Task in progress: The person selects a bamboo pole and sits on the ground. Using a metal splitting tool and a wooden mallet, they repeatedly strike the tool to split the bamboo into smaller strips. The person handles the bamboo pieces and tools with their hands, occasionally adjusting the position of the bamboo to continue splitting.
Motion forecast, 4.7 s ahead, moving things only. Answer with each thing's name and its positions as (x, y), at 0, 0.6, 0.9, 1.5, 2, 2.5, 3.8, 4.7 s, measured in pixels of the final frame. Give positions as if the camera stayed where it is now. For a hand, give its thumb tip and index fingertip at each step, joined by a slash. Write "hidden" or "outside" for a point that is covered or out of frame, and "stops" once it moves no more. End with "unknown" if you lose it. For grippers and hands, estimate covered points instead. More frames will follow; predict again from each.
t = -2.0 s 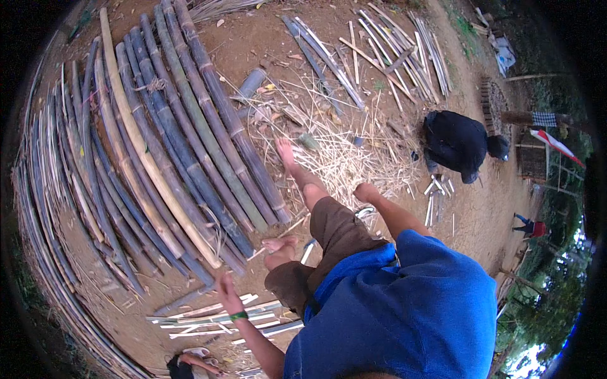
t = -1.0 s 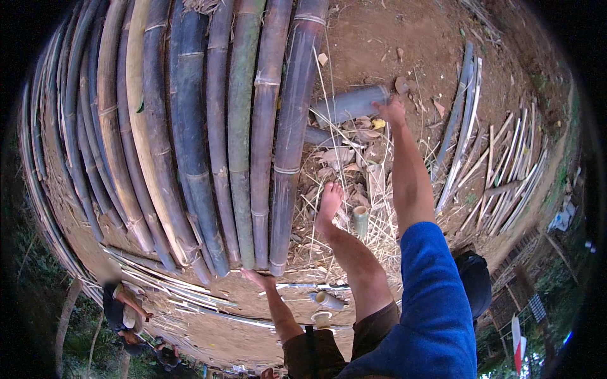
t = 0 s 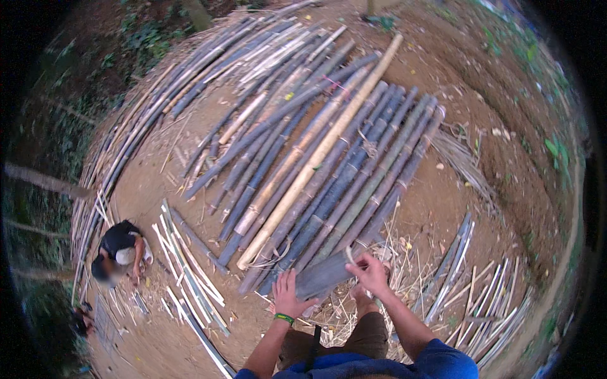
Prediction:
wide grey bamboo half-shell: (322, 275) outside outside (85, 330) (60, 244) (108, 171) (120, 120) (102, 89)
short dark bamboo tube with a middle node: hidden hidden hidden hidden (212, 145) (212, 145) (153, 149) (119, 116)
left hand: (316, 299)/(293, 270) (251, 338)/(233, 327) (224, 356)/(232, 352) (188, 353)/(200, 344) (131, 287)/(143, 278) (126, 225)/(139, 220) (146, 167)/(152, 168) (117, 131)/(126, 132)
right hand: (350, 265)/(357, 264) (290, 310)/(294, 301) (311, 307)/(315, 300) (266, 269)/(273, 264) (270, 273)/(272, 269) (211, 202)/(217, 202) (155, 161)/(164, 165) (137, 120)/(143, 121)

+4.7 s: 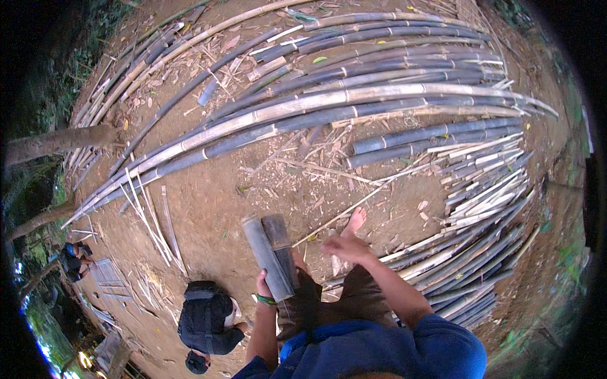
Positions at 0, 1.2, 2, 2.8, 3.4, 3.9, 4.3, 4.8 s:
wide grey bamboo half-shell: (267, 258) (207, 136) (191, 113) (180, 123) (183, 126) (191, 130) (193, 130) (197, 134)
short dark bamboo tube with a middle node: (280, 244) (202, 107) (188, 90) (174, 102) (175, 106) (180, 112) (181, 115) (183, 121)
short tan bamboo tube: (267, 68) (267, 68) (273, 63) (215, 76) (215, 88) (202, 61) (221, 73) (229, 87)
blue-grey bamboo half-shell with pale inside: (207, 92) (207, 92) (207, 92) (207, 92) (201, 100) (195, 75) hidden hidden
left hand: (262, 271)/(281, 256) (202, 138)/(218, 140) (184, 112)/(203, 114) (173, 123)/(189, 122) (176, 125)/(191, 125) (185, 129)/(200, 128) (188, 128)/(203, 126) (191, 132)/(206, 133)
right hand: (323, 251)/(331, 247) (272, 102)/(277, 94) (271, 67)/(272, 63) (207, 78)/(216, 76) (211, 91)/(216, 82) (211, 67)/(212, 52) (228, 81)/(215, 91) (228, 101)/(227, 101)

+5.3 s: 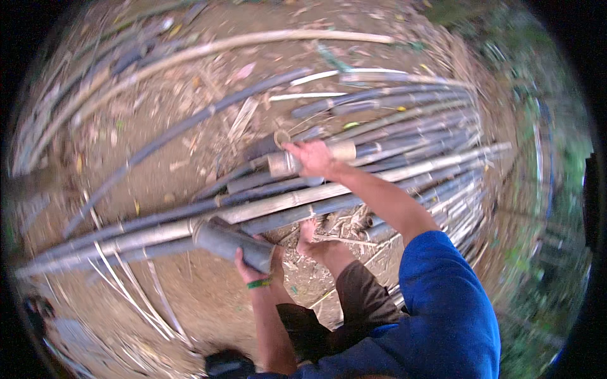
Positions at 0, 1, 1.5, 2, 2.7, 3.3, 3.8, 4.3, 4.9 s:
wide grey bamboo half-shell: (232, 244) (358, 270) (403, 328) (403, 324) outside outside outside outside outside
short tan bamboo tube: (311, 158) outside outside outside outside outside outside outside outside
dark split bamboo piece: (266, 146) outside outside outside outside outside outside outside outside
left hand: (237, 251)/(248, 236) (350, 283)/(342, 250) (395, 336)/(396, 313) (398, 330)/(397, 313) outside outside outside outside outside
right hand: (303, 168)/(286, 144) outside outside outside outside outside outside outside outside

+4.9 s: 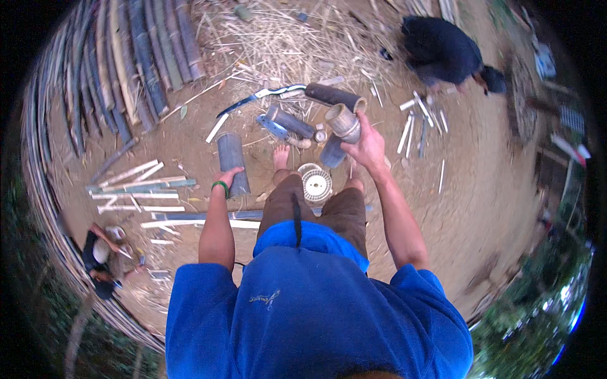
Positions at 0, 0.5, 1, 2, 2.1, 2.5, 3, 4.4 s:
wide grey bamboo half-shell: (232, 164) (234, 191) (224, 155) (228, 153) (227, 153) (235, 147) stops
short tan bamboo tube: (345, 125) (275, 127) (242, 122) (254, 108) stops
blue-grey bamboo half-shell with pale inside: (333, 152) (292, 142) (248, 137) (248, 145) (248, 145) (247, 137) stops
dark split bamboo piece: (335, 98) (263, 117) (235, 130) (235, 123) stops
short narrow bamboo slat, dark with a pale side: (217, 128) (217, 128) (217, 128) (218, 132) (208, 133) (259, 121) (253, 129) (260, 109)
left hand: (241, 169)/(230, 172) (245, 189)/(232, 197) (233, 154)/(225, 160) (236, 154)/(222, 164) (236, 154)/(222, 165) (258, 139)/(246, 139) (255, 135)/(247, 132) (256, 137)/(244, 137)
right hand: (345, 147)/(359, 113) (280, 136)/(270, 115) (238, 127)/(233, 112) (223, 127)/(217, 123) (216, 129)/(213, 125) (255, 119)/(256, 119) (253, 127)/(252, 124) (258, 106)/(261, 99)

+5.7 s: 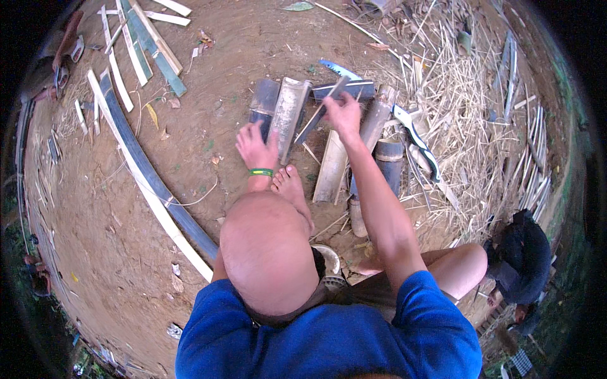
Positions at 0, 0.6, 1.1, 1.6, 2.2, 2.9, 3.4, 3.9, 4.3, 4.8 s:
short dark bamboo tube with a middle node: (262, 109) (253, 114) (238, 77) outside (429, 39) (278, 116) (327, 113) (311, 134) (235, 149) (200, 158)
short narrow bamboo slat, dark with a pale side: (321, 112) (272, 113) (265, 75) hidden hidden (332, 225) stops
left hand: (277, 133)/(259, 121) (260, 131)/(253, 118) (256, 102)/(251, 73) (262, 87)/outside (420, 188)/(360, 6) (285, 91)/(304, 90) (362, 127)/(321, 97) (311, 111)/(322, 113) (206, 109)/(227, 107) (169, 119)/(206, 105)
right hand: (325, 98)/(335, 95) (268, 107)/(278, 90) (261, 57)/(272, 38) outside unknown

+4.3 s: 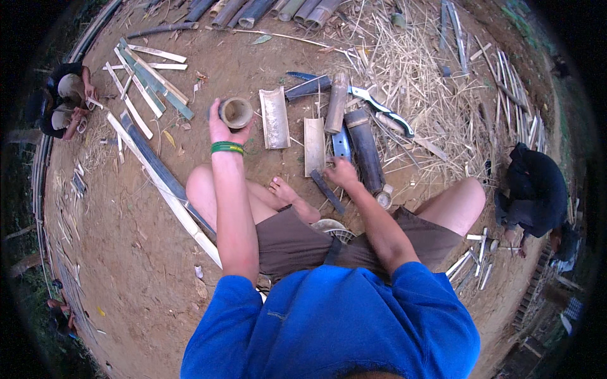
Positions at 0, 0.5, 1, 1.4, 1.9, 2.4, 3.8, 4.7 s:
wide grey bamboo half-shell: (274, 118) (278, 116) (311, 93) (441, 82) (441, 94) stops
short dark bamboo tube with a middle node: (235, 113) (218, 105) (236, 106) (251, 133) (271, 143) (273, 139) (273, 127) (276, 131)
machete with wooden handle: (341, 147) (341, 147) (341, 147) (341, 147) (341, 147) (346, 147) (281, 114) (290, 123)
thick dark bamboo mallet: (365, 152) (365, 152) (365, 152) (365, 152) (364, 139) (383, 139) stops
left hand: (216, 98)/(229, 98) (196, 96)/(216, 90) (220, 95)/(235, 94) (236, 124)/(250, 124) (251, 132)/(265, 140) (260, 120)/(266, 135) (264, 120)/(264, 118) (266, 131)/(261, 124)
right hand: (325, 171)/(333, 160) (286, 142)/(299, 140) (347, 112)/(343, 124) (424, 101)/(421, 106) (355, 157)/(378, 137) (344, 178)/(352, 162) (294, 151)/(305, 149) (301, 158)/(309, 157)

